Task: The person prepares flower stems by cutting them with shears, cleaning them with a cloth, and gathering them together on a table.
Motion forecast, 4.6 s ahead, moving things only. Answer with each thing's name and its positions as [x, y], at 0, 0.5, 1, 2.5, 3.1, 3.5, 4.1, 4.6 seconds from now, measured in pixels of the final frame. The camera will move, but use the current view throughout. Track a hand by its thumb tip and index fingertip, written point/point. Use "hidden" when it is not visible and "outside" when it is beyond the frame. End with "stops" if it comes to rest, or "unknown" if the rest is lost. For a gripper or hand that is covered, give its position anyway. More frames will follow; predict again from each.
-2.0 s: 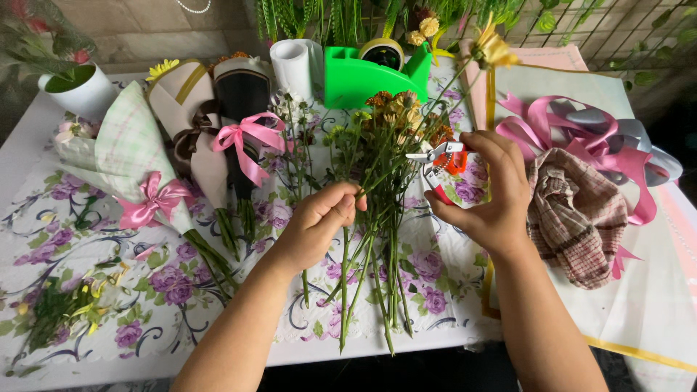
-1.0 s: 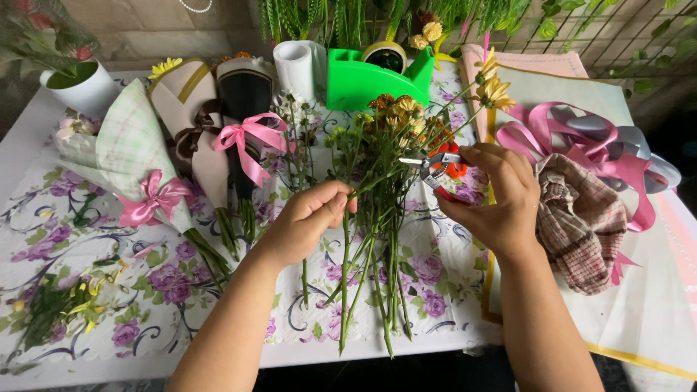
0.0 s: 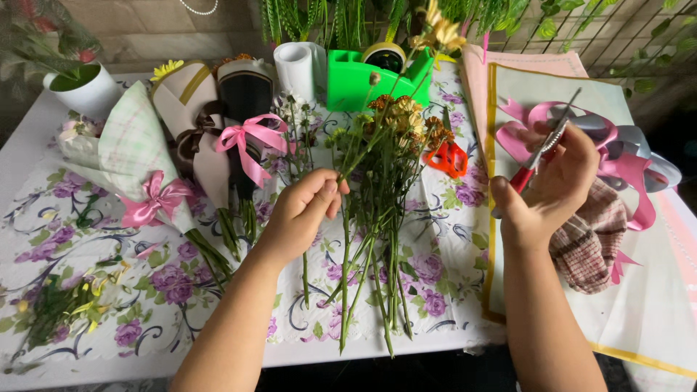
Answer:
yellow flower stem: [378, 125] [323, 137] [323, 182] [307, 196] stops
white daisy stem: [297, 166] [297, 166] [297, 166] [279, 157] [310, 145] [298, 148] [269, 152] [234, 176]
red-handled shears: [543, 149] [551, 144] [479, 135] [467, 141] [468, 152] [461, 182] [460, 196] [460, 196]
plaid cloth: [588, 234] [588, 234] [588, 234] [588, 234] [588, 234] [588, 234] [566, 221] [381, 250]
loose pink satin ribbon: [604, 161] [604, 161] [604, 161] [604, 161] [604, 161] [604, 161] [604, 161] [549, 225]
left hand: [333, 184]/[345, 196] [329, 176]/[335, 176] [323, 203]/[312, 217] [283, 171]/[284, 184] [307, 159]/[319, 173] [310, 165]/[315, 169] [292, 163]/[297, 171] [304, 163]/[319, 176]
right hand: [494, 180]/[555, 128] [511, 167]/[565, 125] [458, 167]/[502, 130] [449, 171]/[492, 138] [447, 184]/[489, 150] [439, 207]/[485, 178] [541, 228]/[562, 182] [464, 201]/[463, 166]

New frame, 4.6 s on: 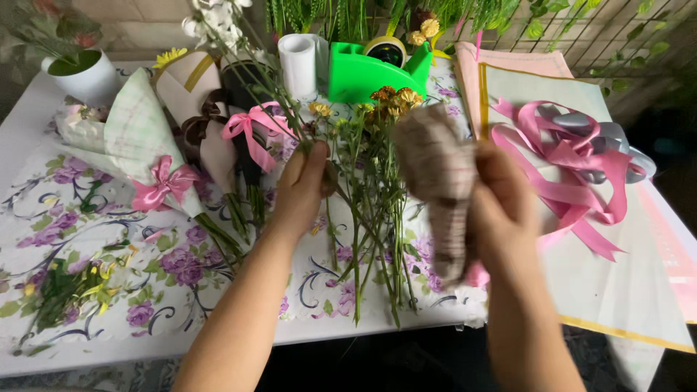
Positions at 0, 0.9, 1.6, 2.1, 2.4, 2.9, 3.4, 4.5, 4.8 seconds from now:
white daisy stem: [300, 131] [254, 120] [297, 116] [297, 112] [324, 123] [350, 132] [372, 145] [374, 148] [365, 139]
red-handled shears: [459, 181] [459, 181] [446, 188] [488, 162] [543, 104] [433, 158] [415, 162] [407, 166] [411, 161]
plaid cloth: [438, 185] [609, 170] [547, 198] stops
loose pink satin ribbon: [561, 180] [536, 166] [555, 118] stops
left hand: [316, 145]/[329, 159] [264, 133]/[268, 154] [303, 147]/[310, 124] [305, 144]/[306, 141] [321, 151]/[333, 128] [338, 163]/[360, 152] [358, 176]/[381, 164] [364, 180]/[384, 171] [359, 176]/[375, 178]
right hand: [472, 177]/[470, 145] [601, 169]/[633, 145] [423, 207]/[466, 181] [473, 158]/[484, 161] [570, 113]/[529, 100] [421, 185]/[460, 112] [404, 188]/[431, 134] [415, 171]/[420, 150] [415, 172]/[428, 148]

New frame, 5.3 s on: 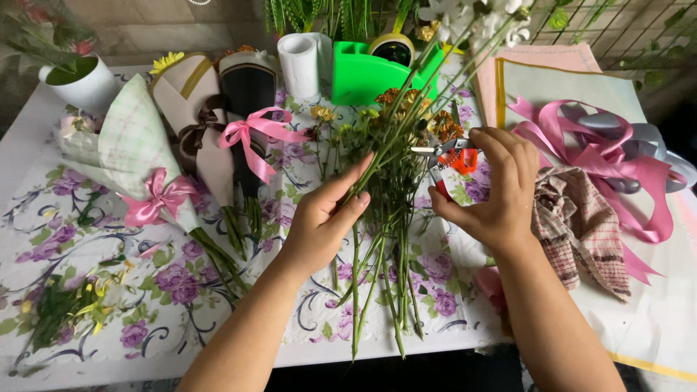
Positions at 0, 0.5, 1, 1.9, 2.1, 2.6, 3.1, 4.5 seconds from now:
white daisy stem: [392, 147] [402, 148] [403, 150] [355, 138] [371, 144] [389, 146] [393, 144] [331, 128]
red-handled shears: [441, 160] [445, 157] [440, 161] [450, 154] [430, 166] [426, 163] [432, 162] [524, 120]
left hand: [365, 194]/[365, 153] [369, 200]/[376, 161] [369, 207]/[378, 171] [342, 185]/[331, 154] [355, 191]/[350, 160] [367, 200]/[362, 172] [364, 198]/[363, 170] [323, 173]/[318, 160]
right hand: [431, 182]/[476, 135] [433, 180]/[486, 133] [439, 172]/[468, 138] [443, 171]/[484, 129] [429, 179]/[456, 140] [430, 176]/[448, 143] [437, 172]/[452, 152] [491, 151]/[558, 110]

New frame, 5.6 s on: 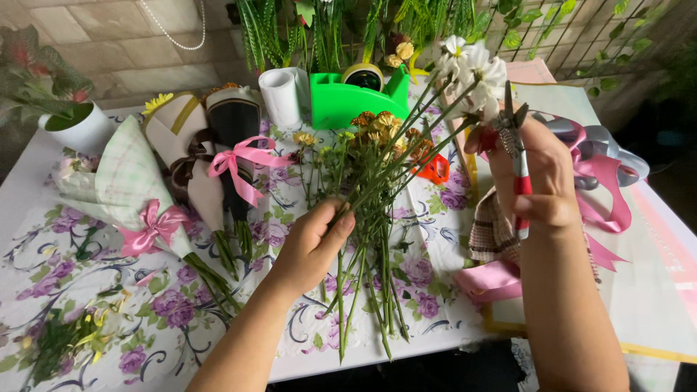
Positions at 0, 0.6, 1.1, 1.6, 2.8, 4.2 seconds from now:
white daisy stem: [383, 172] [383, 169] [386, 173] [402, 179] [364, 160] [374, 160]
red-handled shears: [512, 144] [497, 179] [528, 180] [495, 188] [437, 221] [388, 204]
left hand: [349, 218]/[353, 221] [348, 216]/[342, 212] [345, 214]/[342, 209] [354, 225]/[348, 206] [338, 214]/[323, 177] [338, 213]/[338, 189]
right hand: [524, 209]/[492, 114] [496, 244]/[491, 140] [535, 249]/[497, 140] [506, 250]/[462, 151] [426, 274]/[473, 192] [402, 217]/[405, 192]

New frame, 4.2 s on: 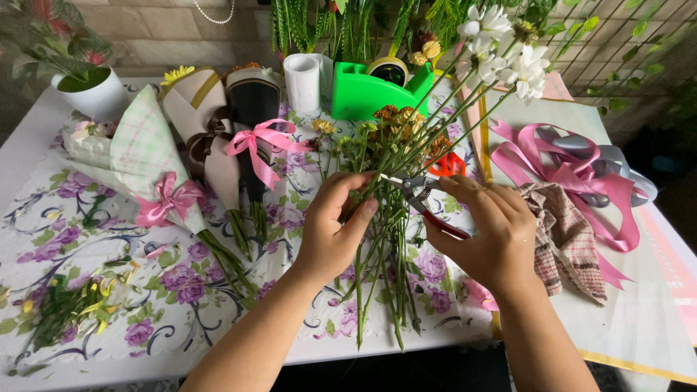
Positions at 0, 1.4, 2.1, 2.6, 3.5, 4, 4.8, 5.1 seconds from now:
white daisy stem: [414, 150] [384, 137] [382, 131] [400, 142] [421, 147] [408, 139] [393, 129] [400, 129]
red-handled shears: [421, 196] [401, 230] [483, 265] [457, 192] [435, 187] [438, 188] [461, 194] [469, 191]
left hand: [372, 200]/[373, 176] [356, 187]/[353, 178] [345, 187]/[360, 181] [368, 201]/[369, 187] [370, 201]/[372, 181] [365, 197]/[368, 181] [359, 193]/[359, 170] [359, 194]/[349, 167]
right hand: [433, 210]/[442, 185] [409, 268]/[408, 192] [485, 275]/[489, 216] [454, 242]/[485, 173] [446, 214]/[454, 171] [443, 213]/[457, 178] [451, 237]/[495, 170] [451, 233]/[499, 168]

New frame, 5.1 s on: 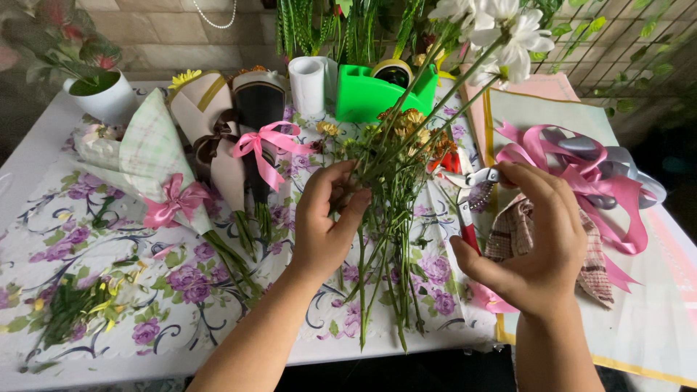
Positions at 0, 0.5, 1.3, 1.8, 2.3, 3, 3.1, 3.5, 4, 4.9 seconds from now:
yellow flower stem: [328, 152] [328, 152] [328, 152] [328, 152] [328, 152] [328, 152] [328, 152] [328, 152] [328, 152] [342, 153]
white daisy stem: [403, 131] [409, 136] [405, 126] [409, 125] [382, 126] [326, 159] [323, 161] [309, 181] [311, 157] [311, 157]
red-handled shears: [472, 193] [567, 154] [505, 143] [516, 149] [501, 155] [495, 142] [492, 137] [483, 177] [479, 185] [479, 185]
left hand: [362, 196]/[353, 168] [349, 198]/[371, 180] [342, 191]/[378, 190] [357, 190]/[366, 162] [351, 193]/[355, 169] [311, 166]/[324, 159] [317, 166]/[319, 162] [316, 188]/[304, 198] [326, 203]/[307, 178] [328, 177]/[334, 181]
right hand: [454, 234]/[502, 169] [506, 183]/[605, 119] [470, 163]/[538, 131] [476, 162]/[555, 133] [469, 169]/[541, 139] [468, 168]/[530, 136] [472, 168]/[523, 136] [469, 192]/[509, 171] [464, 201]/[504, 177] [463, 200]/[505, 178]

